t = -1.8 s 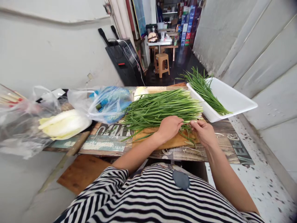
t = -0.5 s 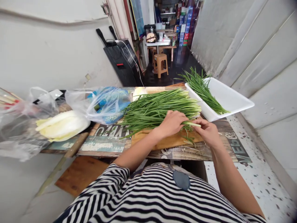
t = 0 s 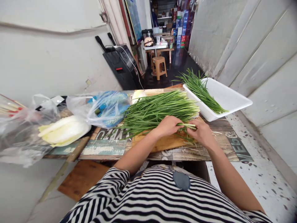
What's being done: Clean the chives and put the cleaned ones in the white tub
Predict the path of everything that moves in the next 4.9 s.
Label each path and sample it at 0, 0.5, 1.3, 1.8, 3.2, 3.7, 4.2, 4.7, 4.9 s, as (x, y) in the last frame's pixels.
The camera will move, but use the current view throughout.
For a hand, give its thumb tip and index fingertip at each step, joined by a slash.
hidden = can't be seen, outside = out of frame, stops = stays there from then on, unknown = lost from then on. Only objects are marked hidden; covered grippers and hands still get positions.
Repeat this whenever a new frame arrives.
bunch of green chives: (162, 123) (161, 121) (158, 120) (155, 114) (161, 122) stops
left hand: (183, 126)/(183, 127) (181, 122)/(178, 125) (179, 119)/(178, 120) (171, 111)/(173, 110) (183, 124)/(180, 128) (181, 121)/(178, 126) (180, 119)/(177, 123) (182, 124)/(181, 125) (181, 123)/(180, 124)
right hand: (188, 127)/(187, 128) (189, 128)/(188, 126) (196, 117)/(193, 125) (191, 120)/(190, 120) (185, 126)/(186, 127) (180, 126)/(181, 128) (194, 121)/(196, 124) (188, 118)/(186, 119) (197, 114)/(195, 114)

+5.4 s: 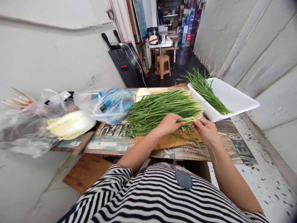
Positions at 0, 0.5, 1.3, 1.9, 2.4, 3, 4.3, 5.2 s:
left hand: (184, 123)/(183, 125) (183, 122)/(181, 126) (181, 114)/(179, 114) (187, 123)/(186, 124) (183, 121)/(181, 122) (183, 121)/(180, 123) (180, 113)/(180, 114) (185, 124)/(183, 126)
right hand: (192, 119)/(192, 124) (196, 120)/(193, 121) (195, 118)/(193, 117) (191, 124)/(190, 122) (195, 125)/(195, 123) (193, 118)/(191, 120) (196, 116)/(193, 115) (194, 119)/(193, 120)

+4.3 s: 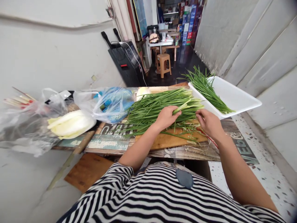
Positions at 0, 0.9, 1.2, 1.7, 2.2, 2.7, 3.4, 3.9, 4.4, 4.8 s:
bunch of green chives: (161, 116) (165, 121) (164, 119) (164, 119) (163, 115) (162, 114) (166, 117) (165, 116) (162, 114) (163, 115)
left hand: (181, 112)/(181, 113) (186, 123)/(183, 125) (184, 120)/(182, 120) (184, 119)/(182, 121) (183, 115)/(180, 117) (181, 111)/(176, 115) (187, 118)/(186, 118) (187, 117)/(183, 120) (181, 115)/(177, 118) (182, 115)/(178, 118)
right hand: (197, 115)/(194, 114) (195, 119)/(194, 119) (198, 120)/(199, 118) (192, 119)/(194, 123) (197, 113)/(196, 111) (198, 112)/(196, 110) (194, 124)/(196, 124) (193, 121)/(194, 120) (193, 122)/(193, 118) (192, 118)/(191, 121)

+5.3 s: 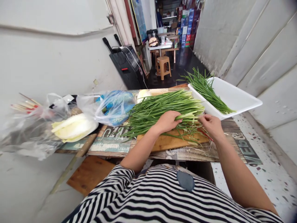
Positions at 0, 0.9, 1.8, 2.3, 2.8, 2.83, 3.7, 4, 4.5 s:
bunch of green chives: (163, 119) (166, 115) (167, 116) (166, 116) (165, 113) (165, 113) (167, 115) (164, 114) (125, 75)
left hand: (182, 120)/(181, 120) (187, 117)/(184, 113) (187, 117)/(186, 117) (185, 115)/(186, 111) (186, 112)/(183, 108) (186, 112)/(183, 108) (186, 117)/(183, 118) (186, 114)/(186, 113) (113, 26)/(121, 47)
right hand: (198, 117)/(197, 118) (196, 118)/(193, 116) (197, 120)/(197, 118) (203, 115)/(201, 123) (196, 115)/(196, 114) (196, 115)/(195, 114) (201, 118)/(199, 120) (179, 124)/(179, 114) (177, 123)/(174, 118)

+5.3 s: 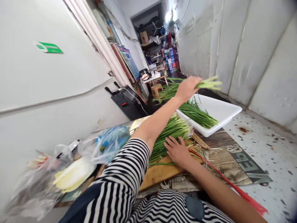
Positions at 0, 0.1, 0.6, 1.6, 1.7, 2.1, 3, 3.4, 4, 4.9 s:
bunch of green chives: (186, 89) (191, 100) (197, 115) hidden hidden hidden hidden hidden hidden hidden
left hand: (199, 88)/(201, 83) (206, 105)/(207, 101) (204, 124)/(212, 110) (155, 146)/(151, 133) (155, 147)/(150, 132) (158, 158)/(154, 135) (178, 143)/(176, 140) (171, 142)/(171, 143) (170, 146)/(172, 145) (167, 144)/(169, 144)
right hand: (168, 151)/(163, 144) (167, 152)/(163, 145) (168, 152)/(163, 144) (187, 128)/(186, 126) (185, 128)/(186, 128) (183, 129)/(185, 129) (177, 138)/(179, 140) (183, 136)/(184, 138) (172, 144)/(176, 146) (174, 142)/(177, 147)

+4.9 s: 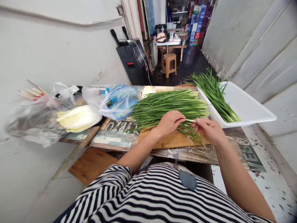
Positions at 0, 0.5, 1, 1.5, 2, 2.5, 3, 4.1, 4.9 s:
small bunch of green chives: (168, 120) (170, 123) (169, 123) (166, 119) (175, 120) (169, 119) (170, 120) (170, 115) (176, 119)
left hand: (186, 119)/(186, 120) (188, 126)/(189, 125) (186, 126)/(187, 125) (180, 118)/(182, 116) (194, 122)/(195, 123) (186, 121)/(185, 122) (187, 122)/(187, 124) (186, 113)/(186, 114) (196, 121)/(196, 121)
right hand: (195, 120)/(193, 125) (199, 120)/(201, 123) (195, 122)/(194, 123) (204, 116)/(205, 117) (199, 126)/(198, 125) (198, 124)/(201, 128) (195, 122)/(194, 122) (204, 113)/(202, 114) (199, 121)/(200, 122)

